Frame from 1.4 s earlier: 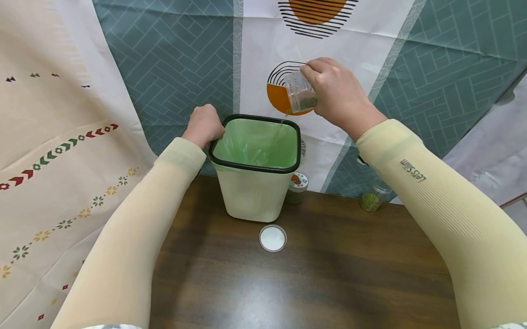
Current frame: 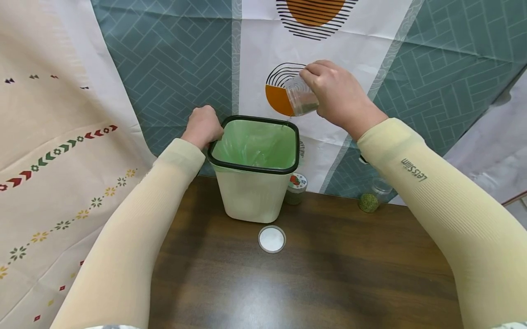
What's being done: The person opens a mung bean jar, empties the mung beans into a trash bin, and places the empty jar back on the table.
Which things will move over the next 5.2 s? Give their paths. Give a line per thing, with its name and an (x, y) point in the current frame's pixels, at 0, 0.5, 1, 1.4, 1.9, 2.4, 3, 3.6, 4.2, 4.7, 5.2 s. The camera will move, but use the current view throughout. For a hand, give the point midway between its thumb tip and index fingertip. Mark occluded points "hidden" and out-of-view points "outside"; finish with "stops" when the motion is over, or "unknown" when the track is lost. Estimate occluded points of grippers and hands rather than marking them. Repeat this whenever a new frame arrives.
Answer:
clear plastic jar: (304, 94) (301, 99) (298, 105) (294, 109) (291, 112) (290, 117) (288, 116) (288, 118) (300, 111) (324, 116) (353, 135)
right hand: (311, 87) (308, 91) (303, 92) (298, 102) (295, 107) (292, 113) (290, 115) (289, 110) (295, 113) (323, 116) (352, 134)

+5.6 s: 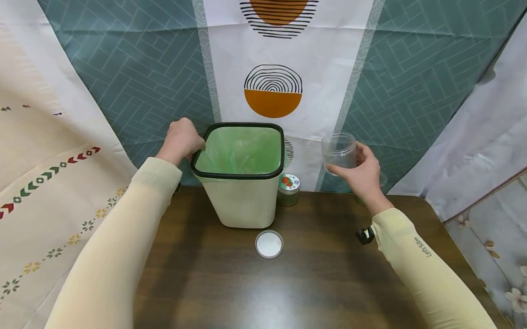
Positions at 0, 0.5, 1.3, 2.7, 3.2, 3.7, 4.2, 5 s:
clear plastic jar: (340, 154) (334, 172) (325, 185) (325, 192) stops
left hand: (194, 146) (195, 145) (194, 145) (196, 147) (195, 145) (200, 134) (237, 164) (273, 232)
right hand: (339, 153) (333, 171) (325, 186) (328, 189) (338, 180) (332, 184) (325, 185) (317, 186)

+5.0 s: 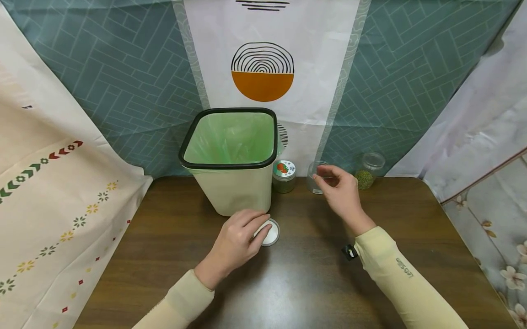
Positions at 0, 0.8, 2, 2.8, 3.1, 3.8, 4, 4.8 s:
clear plastic jar of mung beans: (284, 181) (284, 181) (286, 181) (302, 200) (310, 200) (304, 215) (303, 220) (298, 228)
jar lid with tomato label: (284, 169) (284, 169) (286, 173) (301, 191) (308, 188) (293, 207) (290, 212) (283, 218)
left hand: (267, 222) (268, 242) (264, 242) (264, 239) (260, 221) (286, 209) (291, 212) (288, 218)
right hand: (313, 172) (292, 174) (283, 179) (300, 197) (306, 196) (298, 213) (296, 218) (293, 228)

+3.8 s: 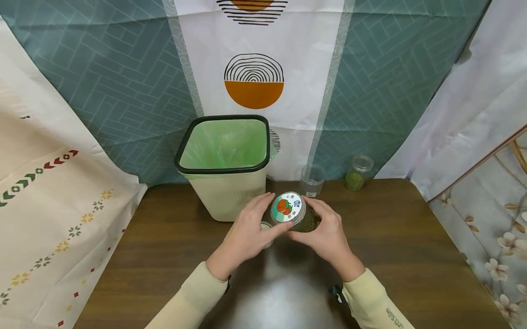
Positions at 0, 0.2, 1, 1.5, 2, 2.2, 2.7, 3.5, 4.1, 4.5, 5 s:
clear plastic jar of mung beans: (297, 216) (297, 220) (292, 228) (292, 228) (287, 221) (290, 222) (293, 226) stops
jar lid with tomato label: (287, 208) (283, 213) (277, 218) (277, 217) (273, 210) (276, 212) (276, 215) stops
right hand: (292, 215) (290, 219) (287, 228) (285, 229) (282, 221) (284, 223) (286, 226) stops

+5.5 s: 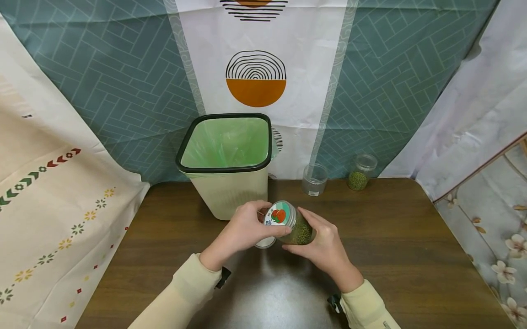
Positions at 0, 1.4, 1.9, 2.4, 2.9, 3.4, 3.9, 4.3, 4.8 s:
clear plastic jar of mung beans: (295, 227) (294, 228) (297, 221) (305, 213) stops
jar lid with tomato label: (278, 217) (277, 218) (267, 209) (243, 221) (232, 232) (234, 235) stops
left hand: (281, 220) (280, 220) (270, 208) (244, 220) (234, 232) (232, 233) (229, 237) (231, 242) (230, 242)
right hand: (289, 228) (288, 230) (294, 224) (305, 218) stops

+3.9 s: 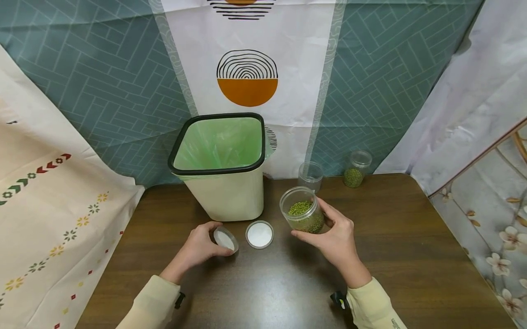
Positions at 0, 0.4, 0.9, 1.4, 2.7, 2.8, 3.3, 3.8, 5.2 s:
clear plastic jar of mung beans: (302, 211) (302, 212) (303, 211) (304, 209) (320, 185) (322, 179) (341, 139) (347, 131) (310, 95)
left hand: (225, 239) (227, 243) (226, 244) (226, 246) (164, 176) (161, 166) (175, 137) (174, 140) (167, 152)

